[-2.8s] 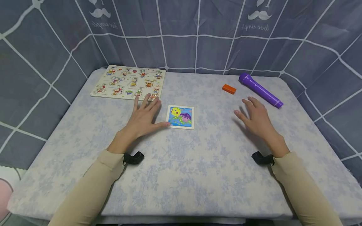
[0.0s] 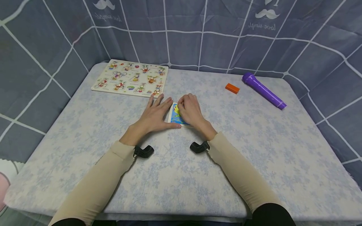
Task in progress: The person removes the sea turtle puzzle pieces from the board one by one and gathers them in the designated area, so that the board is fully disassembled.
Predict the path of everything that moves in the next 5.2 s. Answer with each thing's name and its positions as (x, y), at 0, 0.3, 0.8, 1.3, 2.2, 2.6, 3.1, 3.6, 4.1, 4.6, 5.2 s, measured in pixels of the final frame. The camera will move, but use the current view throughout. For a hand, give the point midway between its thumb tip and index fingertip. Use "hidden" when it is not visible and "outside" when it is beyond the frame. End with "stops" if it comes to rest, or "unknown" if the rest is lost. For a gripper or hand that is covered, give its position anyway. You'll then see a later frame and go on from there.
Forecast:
blue and yellow turtle-face corner puzzle piece: (176, 107) (176, 107) (176, 107) (176, 107) (176, 107) (176, 107) (176, 107) (177, 108) (177, 108) (195, 102) (208, 103)
right hand: (178, 103) (178, 103) (178, 105) (179, 105) (179, 105) (178, 104) (178, 103) (174, 107) (174, 109) (195, 99) (208, 100)

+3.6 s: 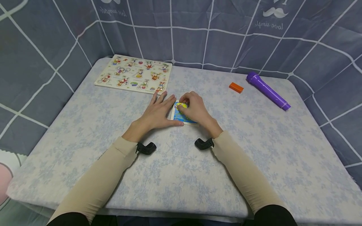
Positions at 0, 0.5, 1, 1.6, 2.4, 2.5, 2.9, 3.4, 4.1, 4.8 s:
blue and yellow turtle-face corner puzzle piece: (180, 105) (180, 106) (198, 101) (211, 102) stops
yellow and blue edge puzzle piece: hidden hidden (187, 107) (187, 107) (187, 107) (187, 107) (187, 106) (188, 106) (189, 104) (208, 100)
right hand: (177, 105) (177, 106) (198, 97) (211, 98) (200, 98) (192, 101) (182, 107) (182, 107) (188, 103) (209, 97)

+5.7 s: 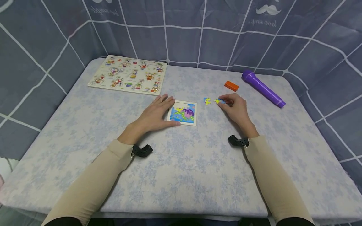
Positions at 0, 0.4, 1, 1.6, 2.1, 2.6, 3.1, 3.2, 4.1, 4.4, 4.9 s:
blue corner puzzle piece with purple tab: (191, 107) (191, 107) (191, 107) (191, 107) (191, 108) (191, 107) (191, 108) (191, 107) (208, 101) (227, 101) (228, 102)
right hand: (218, 101) (217, 101) (200, 102) (187, 109) (186, 109) (186, 109) (186, 109) (186, 109) (208, 97) (226, 97) (229, 99)

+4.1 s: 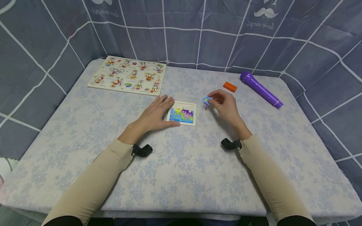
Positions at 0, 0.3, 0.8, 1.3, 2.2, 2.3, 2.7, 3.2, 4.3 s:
blue corner puzzle piece with purple tab: (207, 101) (226, 102) (227, 103) stops
right hand: (207, 98) (225, 98) (227, 99) (226, 103) (179, 109) (177, 110) (174, 112) (174, 111) (175, 109)

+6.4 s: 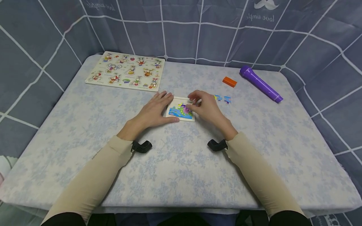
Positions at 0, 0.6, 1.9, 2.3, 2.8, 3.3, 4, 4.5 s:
green, yellow and purple puzzle piece: (182, 108) (181, 106) (199, 106) (217, 107) (217, 106) (217, 106) hidden hidden
right hand: (186, 102) (176, 106) (196, 100) (215, 100) (217, 103) (216, 106) (208, 103) (186, 109)

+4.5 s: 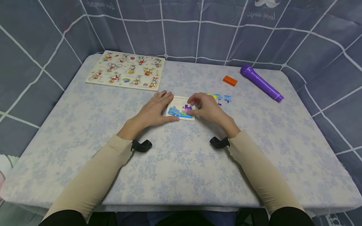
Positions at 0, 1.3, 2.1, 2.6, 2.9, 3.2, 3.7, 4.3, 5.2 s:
purple turtle-shell puzzle piece: (188, 107) (189, 106) (205, 100) (227, 103) (230, 105) (229, 107) stops
right hand: (186, 108) (184, 107) (204, 101) (227, 102) (232, 104) (230, 106) (229, 108) (229, 105) (180, 105)

